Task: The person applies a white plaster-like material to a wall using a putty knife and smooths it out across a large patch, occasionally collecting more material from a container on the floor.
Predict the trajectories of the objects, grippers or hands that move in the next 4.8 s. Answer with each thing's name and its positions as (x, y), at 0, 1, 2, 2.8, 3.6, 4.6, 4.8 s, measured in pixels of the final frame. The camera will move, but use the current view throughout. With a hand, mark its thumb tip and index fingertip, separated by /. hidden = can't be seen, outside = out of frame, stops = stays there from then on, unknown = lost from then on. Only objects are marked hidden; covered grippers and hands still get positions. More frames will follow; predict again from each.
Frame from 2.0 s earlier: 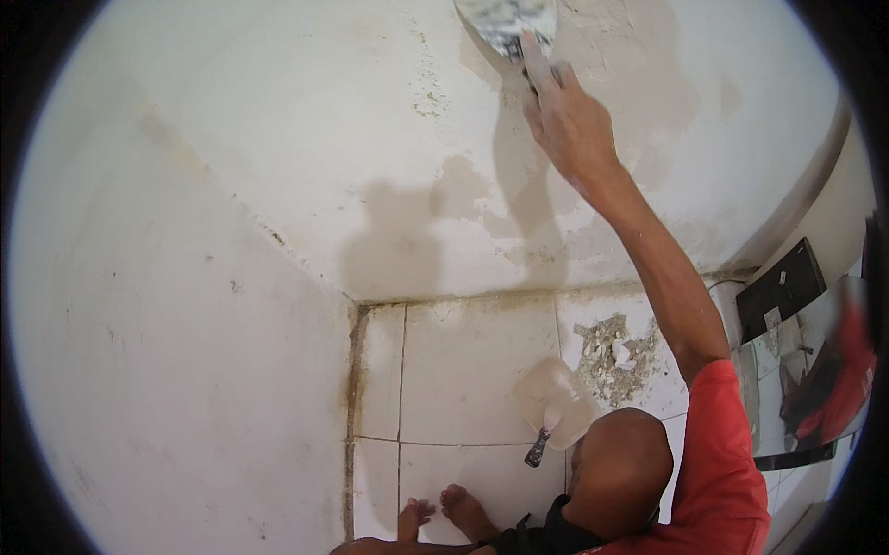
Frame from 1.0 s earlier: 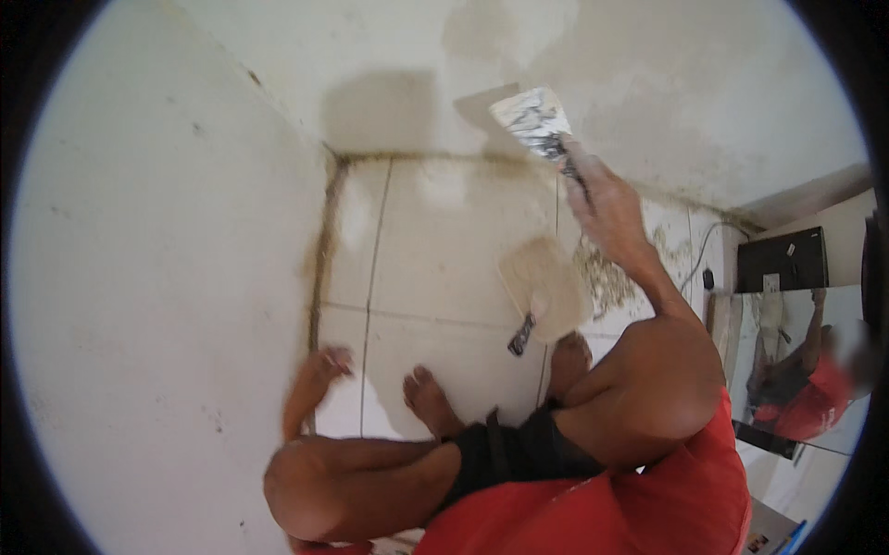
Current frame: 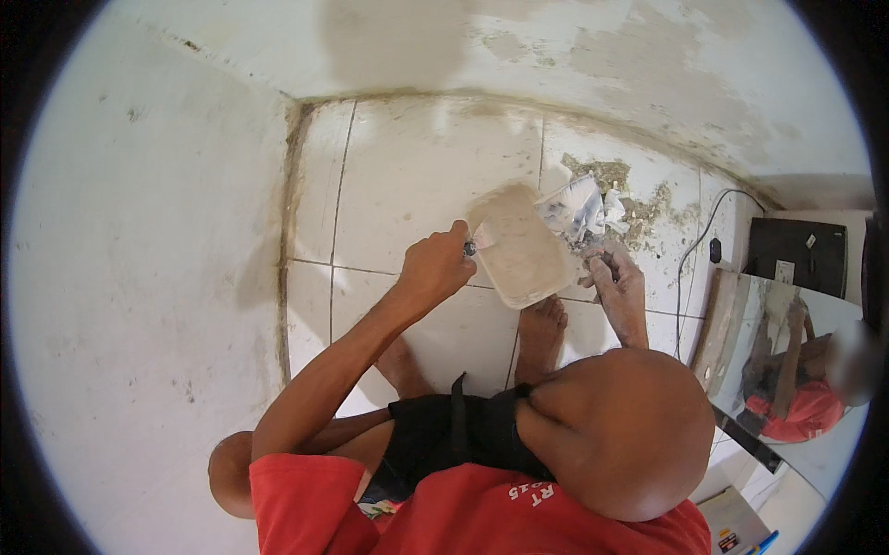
wide putty knife with black and orange handle: (582, 233) (601, 249) (588, 267) (569, 276) (555, 269) (570, 252) (584, 224)
narrow putty knife with dark handle: (476, 243) (515, 250) (472, 273) (483, 278) (478, 286) (480, 274) (499, 269)
left hand: (465, 261)/(459, 242) (514, 271)/(504, 250) (458, 308)/(452, 284) (435, 302)/(451, 285) (436, 307)/(450, 299) (454, 301)/(450, 303) (491, 287)/(481, 284)
right hand: (593, 262)/(589, 252) (606, 275)/(601, 266) (607, 284)/(597, 284) (589, 285)/(579, 292) (568, 259)/(559, 262) (591, 255)/(582, 258) (603, 241)/(588, 242)

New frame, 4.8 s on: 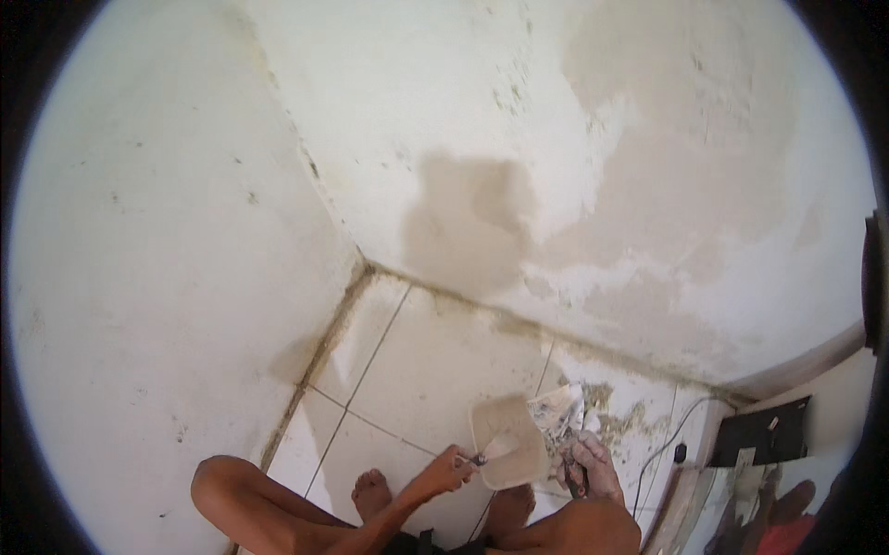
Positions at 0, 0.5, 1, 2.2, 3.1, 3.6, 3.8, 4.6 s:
wide putty knife with black and orange handle: (563, 430) (608, 264) (555, 264) (539, 193) (554, 79) (548, 189) (539, 95) (597, 169)
left hand: (476, 467)/(468, 463) (384, 484)/(376, 434) (331, 510)/(333, 464) (342, 521)/(343, 473) (341, 522)/(344, 476) (335, 527)/(338, 483) (335, 528)/(338, 482) (344, 530)/(342, 473)
right hand: (575, 444)/(563, 444) (628, 321)/(601, 292) (571, 285)/(551, 268) (533, 239)/(548, 187) (543, 146)/(559, 83) (546, 229)/(554, 176) (544, 155)/(549, 93) (595, 218)/(602, 163)

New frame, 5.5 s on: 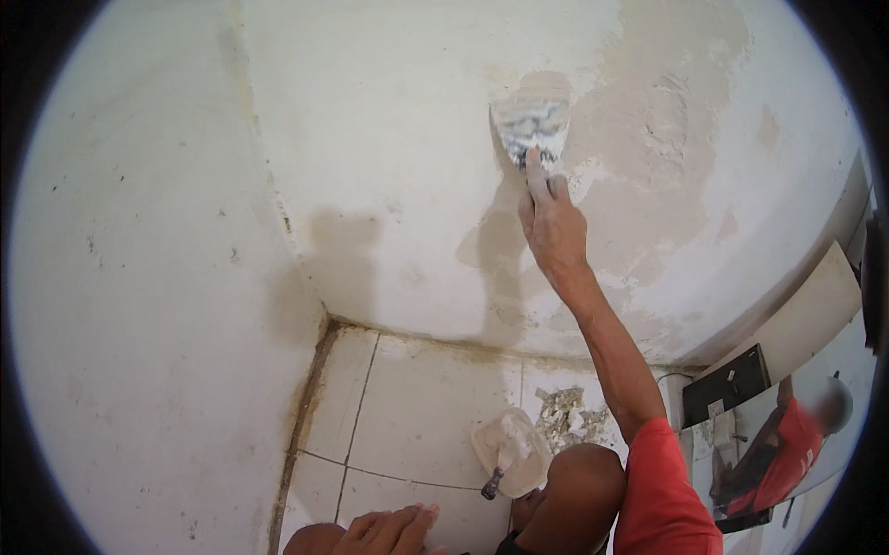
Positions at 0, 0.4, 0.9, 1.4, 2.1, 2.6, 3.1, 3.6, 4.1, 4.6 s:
wide putty knife with black and orange handle: (532, 147) (532, 122) (568, 133) (537, 166) (572, 151) (571, 167) (595, 249) (568, 172) (561, 198) (563, 251)
left hand: outside/(424, 510) outside/(429, 528) outside/(426, 520) outside/(424, 552) outside/(425, 532) outside/(418, 517) (418, 549)/(415, 509) (431, 539)/(427, 502) (427, 540)/(421, 503) (419, 541)/(418, 503)
right hand: (531, 197)/(541, 147) (541, 179)/(539, 125) (546, 176)/(571, 129) (525, 216)/(546, 161) (598, 193)/(584, 153) (593, 210)/(583, 169) (602, 286)/(601, 251) (567, 213)/(576, 170) (567, 237)/(573, 200) (558, 290)/(570, 250)

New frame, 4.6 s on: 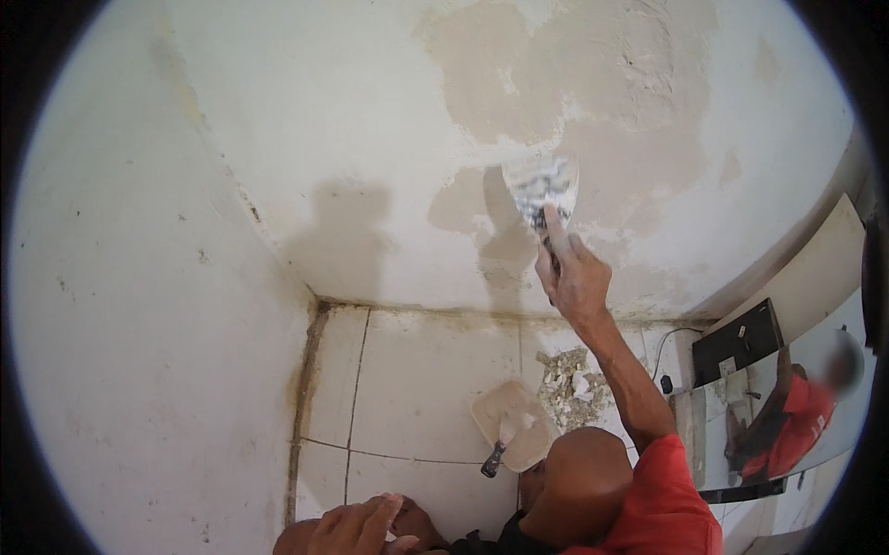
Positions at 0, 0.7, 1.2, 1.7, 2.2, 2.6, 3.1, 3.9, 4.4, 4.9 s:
wide putty knife with black and orange handle: (546, 207) (533, 124) (532, 186) (508, 191) (506, 127) (540, 188) (630, 258) hidden hidden (787, 42)
left hand: (402, 535)/(395, 497) (408, 529)/(395, 491) (402, 537)/(389, 498) (401, 542)/(386, 503) (408, 534)/(391, 496) (400, 528)/(383, 492) (374, 504)/(359, 472) (405, 436)/(388, 414) (409, 451)/(395, 427) (450, 449)/(445, 391)
right hand: (545, 250)/(552, 205) (525, 169)/(545, 111) (527, 223)/(540, 175) (515, 236)/(518, 190) (510, 177)/(517, 126) (545, 237)/(548, 188) (630, 298)/(644, 260) unknown

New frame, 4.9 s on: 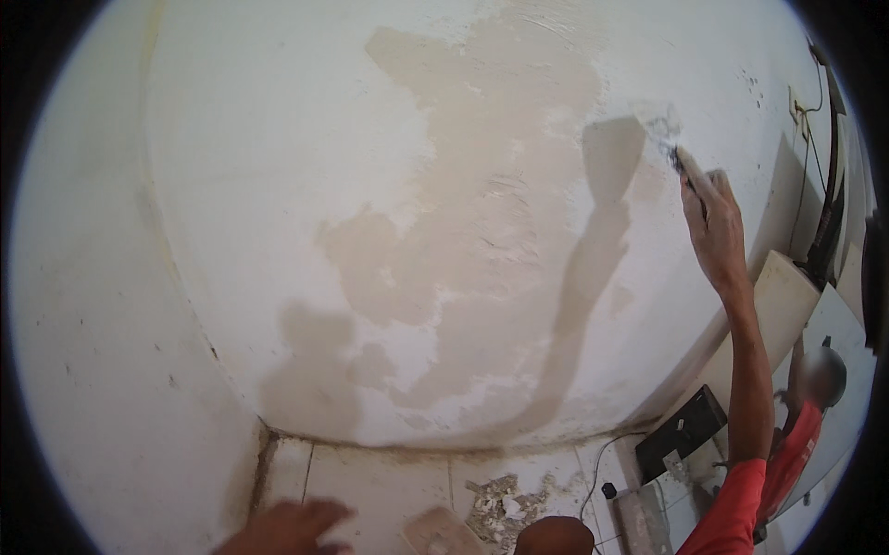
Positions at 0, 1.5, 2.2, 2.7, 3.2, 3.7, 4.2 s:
wide putty knife with black and orange handle: (667, 146) (664, 126) (636, 147) (563, 109) (603, 41) (608, 207) (608, 167)
left hand: (347, 553)/(343, 514) (276, 79)/(276, 53) (296, 30)/outside (292, 32)/outside stops
right hand: (685, 188)/(680, 152) (688, 169)/(676, 130) (666, 186)/(646, 144) (594, 158)/(571, 108) (621, 86)/(615, 46) (632, 251)/(623, 201) (640, 204)/(613, 165)

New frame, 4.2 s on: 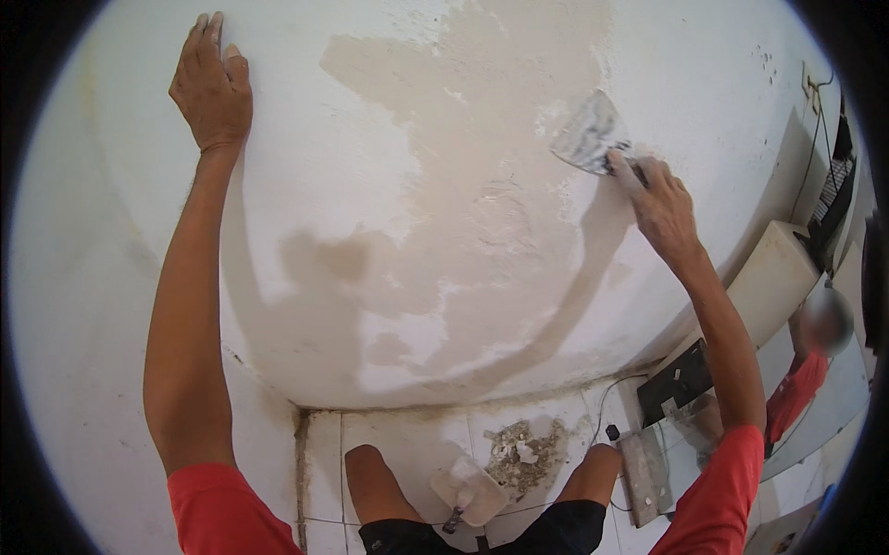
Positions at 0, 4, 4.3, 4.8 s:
wide putty knife with black and orange handle: (606, 150) (482, 464) (574, 308) (603, 135)
left hand: (233, 47)/(222, 13) (214, 110)/(196, 74) (238, 80)/(223, 39) (233, 88)/(217, 45)
right hand: (637, 187)/(611, 150) (497, 476)/(484, 469) (592, 339)/(590, 303) (638, 173)/(615, 136)

